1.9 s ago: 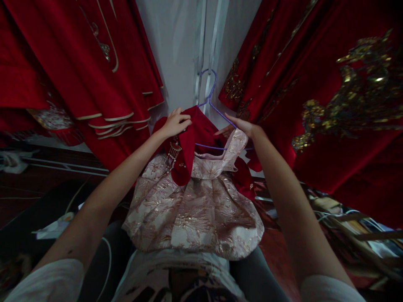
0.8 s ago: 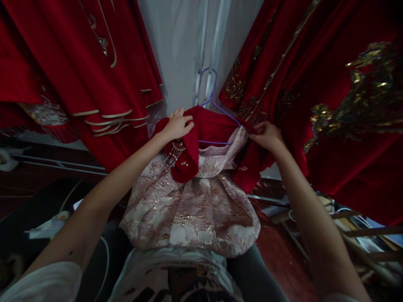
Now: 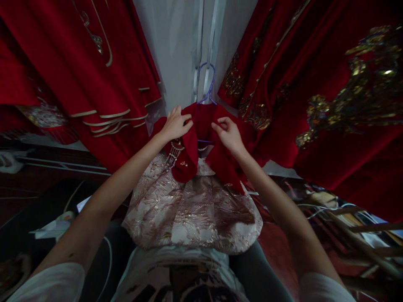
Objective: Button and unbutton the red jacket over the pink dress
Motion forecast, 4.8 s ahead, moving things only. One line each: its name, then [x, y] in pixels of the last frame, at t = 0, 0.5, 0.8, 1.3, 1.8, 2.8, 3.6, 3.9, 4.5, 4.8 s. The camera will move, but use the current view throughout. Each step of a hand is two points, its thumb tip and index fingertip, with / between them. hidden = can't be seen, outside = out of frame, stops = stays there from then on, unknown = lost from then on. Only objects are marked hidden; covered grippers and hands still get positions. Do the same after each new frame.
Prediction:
left hand: [191, 122]/[190, 123] [204, 145]/[203, 142] [198, 131]/[199, 135] [203, 145]/[202, 141] [204, 144]/[203, 140] [202, 143]/[200, 140] [192, 162]/[193, 158] [190, 160]/[185, 154] [188, 153]/[184, 148] [188, 152]/[186, 148]
right hand: [212, 124]/[217, 123] [207, 140]/[209, 132] [202, 146]/[207, 138] [206, 143]/[208, 138] [206, 143]/[207, 137] [206, 153]/[211, 141] [195, 170]/[199, 161] [192, 171]/[197, 165] [191, 152]/[190, 149] [190, 150]/[189, 148]

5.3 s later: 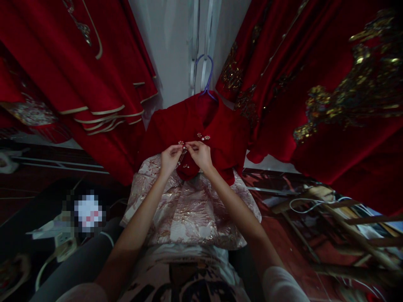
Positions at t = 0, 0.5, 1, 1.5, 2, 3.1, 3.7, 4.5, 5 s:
left hand: [183, 150]/[183, 147] [191, 175]/[192, 166] [189, 174]/[189, 164] [187, 175]/[189, 168] [190, 174]/[190, 166] [185, 172]/[185, 169] [187, 173]/[186, 170] [185, 164]/[184, 162] [183, 150]/[185, 148]
right hand: [188, 146]/[185, 144] [202, 162]/[201, 163] [199, 173]/[202, 165] [194, 172]/[198, 169] [196, 170]/[200, 169] [196, 168]/[195, 168] [194, 171]/[194, 168] [198, 178]/[201, 174] [205, 180]/[206, 175]

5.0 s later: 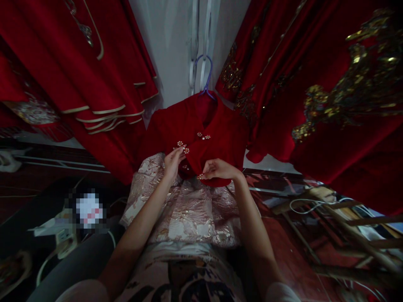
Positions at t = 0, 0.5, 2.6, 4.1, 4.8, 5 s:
red jacket with jeweled clasps: [198, 138] [197, 138] [199, 118] [159, 142] stops
pink brocade dress: [192, 209] [192, 209] [192, 192] [192, 197] stops
left hand: [182, 149]/[184, 147] [185, 148]/[187, 149] [172, 99]/[174, 107] [191, 141]/[190, 142] [193, 147]/[194, 148] [196, 148]/[196, 149]
right hand: [204, 179]/[205, 174] [203, 180]/[204, 175] [227, 112]/[231, 117] [218, 143]/[217, 144] [262, 131]/[259, 132] [259, 125]/[257, 126]

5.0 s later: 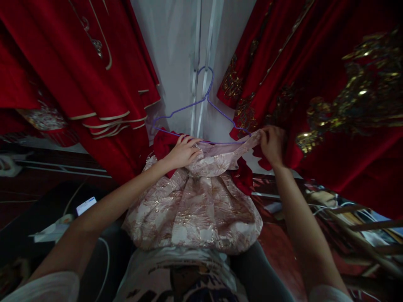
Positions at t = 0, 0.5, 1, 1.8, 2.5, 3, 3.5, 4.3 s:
red jacket with jeweled clasps: [164, 147] [164, 147] [164, 147] [164, 147] [159, 138] [188, 134] [188, 134] [206, 127]
pink brocade dress: [195, 200] [198, 201] [197, 198] [198, 197] [198, 198] [200, 202] [197, 214] [197, 214]
left hand: [201, 154]/[200, 155] [204, 152]/[206, 152] [152, 135]/[153, 135] [165, 114]/[168, 118] [141, 101]/[145, 105] [216, 153]/[213, 156] [202, 155]/[199, 156] [190, 127]/[188, 127]
right hand: [262, 131]/[259, 132] [244, 117]/[240, 118] [243, 118]/[239, 117] [242, 118]/[238, 119] [242, 119]/[240, 121] [240, 121]/[242, 128] [223, 131]/[231, 134] [270, 129]/[268, 121]

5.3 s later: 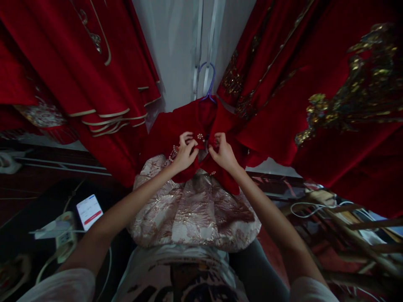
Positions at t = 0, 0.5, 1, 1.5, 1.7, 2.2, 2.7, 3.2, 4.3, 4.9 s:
left hand: [196, 148]/[198, 147] [202, 151]/[197, 145] [201, 152]/[202, 143] [201, 151]/[203, 143] [203, 150]/[203, 143] [204, 144]/[202, 145] [204, 146]/[205, 146] [199, 146]/[202, 146] [182, 153]/[181, 149] [184, 152]/[183, 150]
right hand: [210, 146]/[213, 138] [209, 152]/[211, 141] [207, 143]/[210, 139] [210, 139]/[212, 138] [210, 140]/[211, 139] [208, 141]/[207, 137] [207, 142]/[207, 134] [218, 160]/[213, 150] [188, 153]/[186, 150] [187, 150]/[184, 148]

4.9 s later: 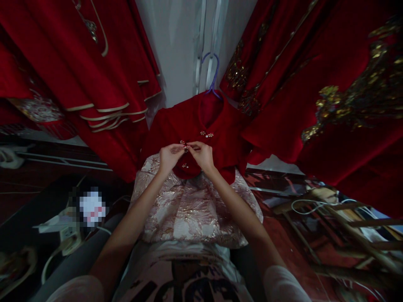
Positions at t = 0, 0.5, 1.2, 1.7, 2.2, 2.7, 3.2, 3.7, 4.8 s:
left hand: [186, 149]/[184, 147] [183, 161]/[183, 159] [183, 172]/[186, 165] [184, 167]/[186, 166] [183, 165]/[187, 163] [185, 170]/[186, 167] [187, 168]/[186, 165] [183, 169]/[184, 166] [188, 168]/[187, 167]
right hand: [189, 146]/[186, 145] [197, 157]/[195, 153] [197, 171]/[200, 169] [197, 170]/[202, 167] [199, 168]/[204, 165] [193, 169]/[196, 167] [188, 166]/[190, 165] [193, 165]/[192, 163] [191, 171]/[194, 169]

